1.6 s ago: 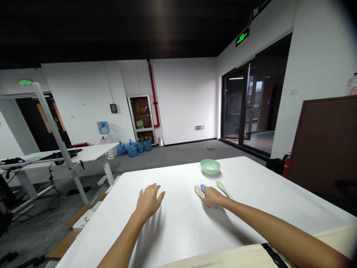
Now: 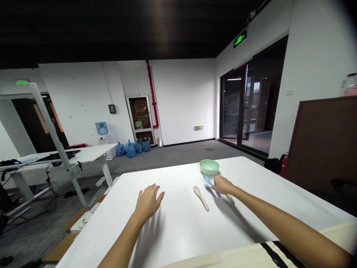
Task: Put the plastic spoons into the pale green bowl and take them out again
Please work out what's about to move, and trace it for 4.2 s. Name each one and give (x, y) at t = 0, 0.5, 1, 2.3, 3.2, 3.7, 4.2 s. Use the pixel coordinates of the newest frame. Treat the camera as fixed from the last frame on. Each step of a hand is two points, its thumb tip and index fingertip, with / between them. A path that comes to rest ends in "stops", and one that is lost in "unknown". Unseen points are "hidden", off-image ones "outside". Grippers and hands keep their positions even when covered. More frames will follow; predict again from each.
blue plastic spoon: (211, 184) (232, 177) (242, 185) stops
right hand: (213, 190)/(217, 192) (235, 180)/(238, 182) (245, 188)/(247, 188) (230, 173)/(235, 173) (218, 185)/(219, 178) (218, 185)/(218, 180) (215, 185)/(216, 182)

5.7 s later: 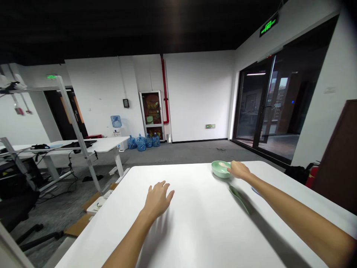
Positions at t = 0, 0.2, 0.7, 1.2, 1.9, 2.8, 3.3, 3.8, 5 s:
beige plastic spoon: (226, 166) (226, 168) (223, 171) (225, 171) (228, 175) (228, 175) (228, 175) hidden (232, 181)
right hand: (229, 169)/(231, 170) (228, 169)/(230, 169) (226, 171)/(228, 170) (225, 166)/(229, 170) (235, 184)/(235, 178) (235, 184)/(234, 180) (227, 168)/(230, 170) unknown

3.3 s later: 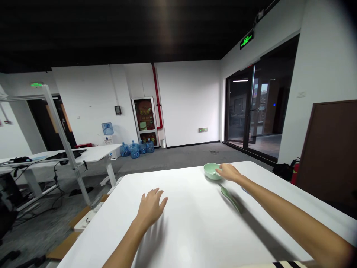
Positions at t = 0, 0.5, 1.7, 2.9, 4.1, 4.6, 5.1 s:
beige plastic spoon: (216, 175) hidden (221, 182) (224, 198) stops
pale green plastic spoon: (230, 198) (230, 198) (230, 198) (230, 198) (231, 198) (217, 188) (197, 201)

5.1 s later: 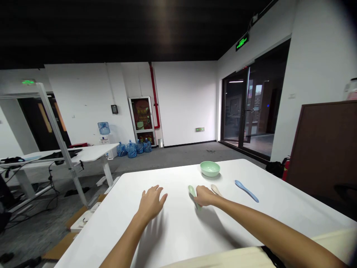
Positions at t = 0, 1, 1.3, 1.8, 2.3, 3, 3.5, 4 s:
right hand: (200, 202)/(201, 206) (200, 205)/(202, 209) (196, 203)/(201, 207) (207, 185)/(210, 182) (221, 188)/(221, 179) (222, 188)/(222, 180) (222, 189)/(223, 181) (219, 185)/(222, 183)

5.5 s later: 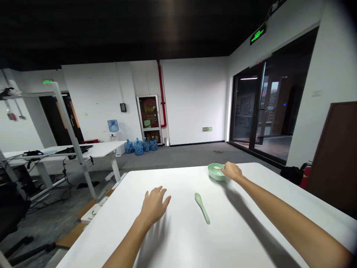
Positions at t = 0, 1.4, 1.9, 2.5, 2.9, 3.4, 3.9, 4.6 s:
beige plastic spoon: (221, 169) (225, 177) (225, 177) (225, 177) (225, 177) (225, 177) (225, 173) (225, 167)
right hand: (222, 169)/(225, 171) (225, 171)/(228, 171) (228, 190)/(228, 179) (229, 194)/(228, 184) (229, 193)/(229, 185) (222, 172)/(224, 172) (221, 172)/(223, 172) (227, 169)/(230, 174)

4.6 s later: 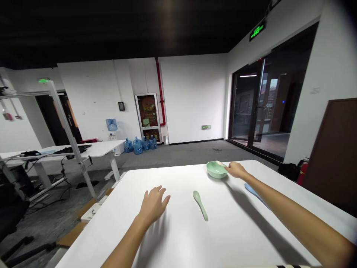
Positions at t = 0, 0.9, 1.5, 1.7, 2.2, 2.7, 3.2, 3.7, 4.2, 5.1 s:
beige plastic spoon: (223, 165) (251, 193) (253, 199) (254, 200) (256, 204) (256, 204) (256, 204) (256, 204) (256, 204) hidden
blue plastic spoon: (253, 192) (253, 192) (253, 192) (253, 192) (257, 195) (258, 194) (236, 190) (228, 199) stops
right hand: (225, 167)/(228, 172) (254, 197)/(257, 201) (254, 200)/(254, 200) (254, 201)/(254, 201) (253, 194)/(256, 197) (263, 198)/(264, 198) (237, 193)/(243, 197) (231, 201)/(235, 203) (228, 201)/(233, 204) (226, 187)/(228, 176)

